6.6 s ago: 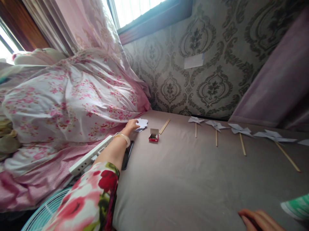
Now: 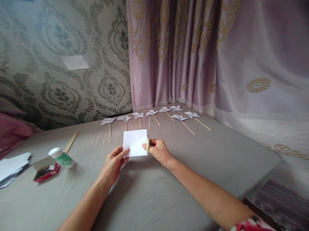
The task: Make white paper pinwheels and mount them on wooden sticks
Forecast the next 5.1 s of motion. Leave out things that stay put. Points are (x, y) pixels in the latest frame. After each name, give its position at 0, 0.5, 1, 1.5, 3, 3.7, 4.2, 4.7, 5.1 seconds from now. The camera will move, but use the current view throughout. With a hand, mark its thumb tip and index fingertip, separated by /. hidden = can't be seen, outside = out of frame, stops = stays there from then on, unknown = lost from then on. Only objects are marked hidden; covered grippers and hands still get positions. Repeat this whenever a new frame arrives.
white paper square: (135, 143) (135, 141) (133, 142) (120, 140) (114, 136) (120, 136) (124, 136) stops
scissors with light green handles: (148, 137) (152, 139) (150, 140) (146, 149) (145, 151) (143, 157) stops
left hand: (131, 149)/(129, 148) (139, 154)/(137, 152) (139, 153)/(137, 154) (129, 149)/(126, 152) (124, 145)/(120, 146) (127, 142)/(124, 145) (130, 144)/(129, 144) stops
right hand: (140, 145)/(145, 148) (144, 145)/(146, 148) (141, 146)/(142, 148) (138, 155)/(147, 162) (141, 160)/(148, 162) (136, 163)/(148, 167) (136, 168)/(149, 169) stops

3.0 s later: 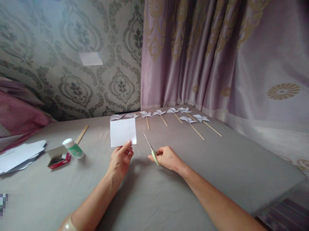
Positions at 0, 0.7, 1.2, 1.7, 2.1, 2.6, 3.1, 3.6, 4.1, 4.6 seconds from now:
white paper square: (123, 132) (129, 132) (133, 133) stops
scissors with light green handles: (152, 150) (150, 156) stops
left hand: (133, 141)/(128, 142) (136, 139)/(132, 142) (139, 141)/(137, 142) stops
right hand: (148, 158)/(154, 161) (143, 161)/(154, 167) (143, 166)/(156, 169) (144, 166)/(157, 168) (144, 168)/(157, 168) (143, 167)/(157, 168) stops

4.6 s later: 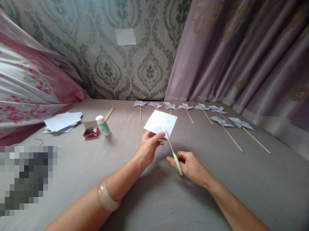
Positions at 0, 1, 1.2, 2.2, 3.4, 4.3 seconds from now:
white paper square: (161, 123) (165, 124) (165, 124) (164, 122) (175, 128) (162, 119)
scissors with light green handles: (174, 153) (175, 152) (175, 152) (185, 142) (203, 137) (174, 155)
left hand: (167, 134)/(162, 130) (170, 137)/(166, 132) (170, 137)/(166, 133) (159, 131)/(157, 130) (175, 142)/(173, 141) (168, 133)/(165, 131)
right hand: (166, 159)/(179, 166) (167, 158)/(179, 166) (167, 157)/(178, 166) (177, 147)/(182, 157) (188, 138)/(191, 146) (167, 162)/(179, 169)

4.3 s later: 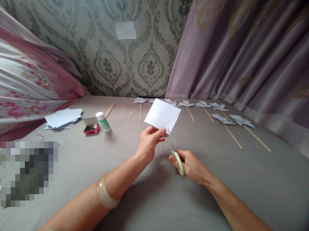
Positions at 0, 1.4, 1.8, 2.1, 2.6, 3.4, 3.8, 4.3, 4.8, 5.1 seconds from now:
white paper square: (163, 116) (162, 115) (161, 116) (164, 117) (168, 118) (167, 119) (168, 121) (168, 121) (174, 117) (162, 113)
scissors with light green handles: (174, 151) (174, 150) (174, 149) (175, 150) (176, 149) (176, 148) (176, 148) (177, 148) (175, 151) (179, 147)
left hand: (168, 130)/(165, 128) (168, 129)/(165, 128) (168, 129)/(165, 127) (169, 131)/(167, 128) (172, 133)/(170, 130) (172, 134)/(169, 130) (173, 135)/(170, 131) (173, 135)/(170, 131) (169, 133)/(167, 131) (157, 123)/(153, 126)
right hand: (166, 158)/(179, 165) (165, 157)/(178, 165) (164, 156)/(179, 164) (165, 157)/(178, 164) (167, 155)/(178, 162) (167, 155)/(178, 163) (167, 154)/(179, 162) (168, 154)/(179, 162) (166, 158)/(176, 165) (173, 150)/(176, 161)

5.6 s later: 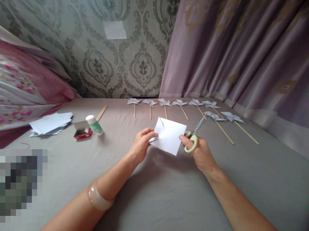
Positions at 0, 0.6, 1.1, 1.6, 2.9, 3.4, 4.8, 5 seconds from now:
white paper square: (168, 135) (176, 127) (158, 114) (158, 118) (157, 117) (156, 117) (161, 117) (161, 117)
scissors with light green handles: (194, 133) (202, 133) (179, 141) (168, 153) (169, 151) (169, 150) stops
left hand: (159, 135)/(158, 134) (172, 142)/(170, 139) (160, 129)/(155, 133) (161, 129)/(157, 130) (161, 129)/(158, 129) (161, 128)/(157, 129) (164, 131)/(162, 131) (165, 131)/(161, 130)
right hand: (180, 136)/(187, 145) (185, 134)/(187, 138) (172, 143)/(177, 154) (161, 159)/(172, 166) (160, 159)/(174, 165) (159, 157)/(173, 165) (161, 155)/(173, 163) (161, 155)/(173, 163)

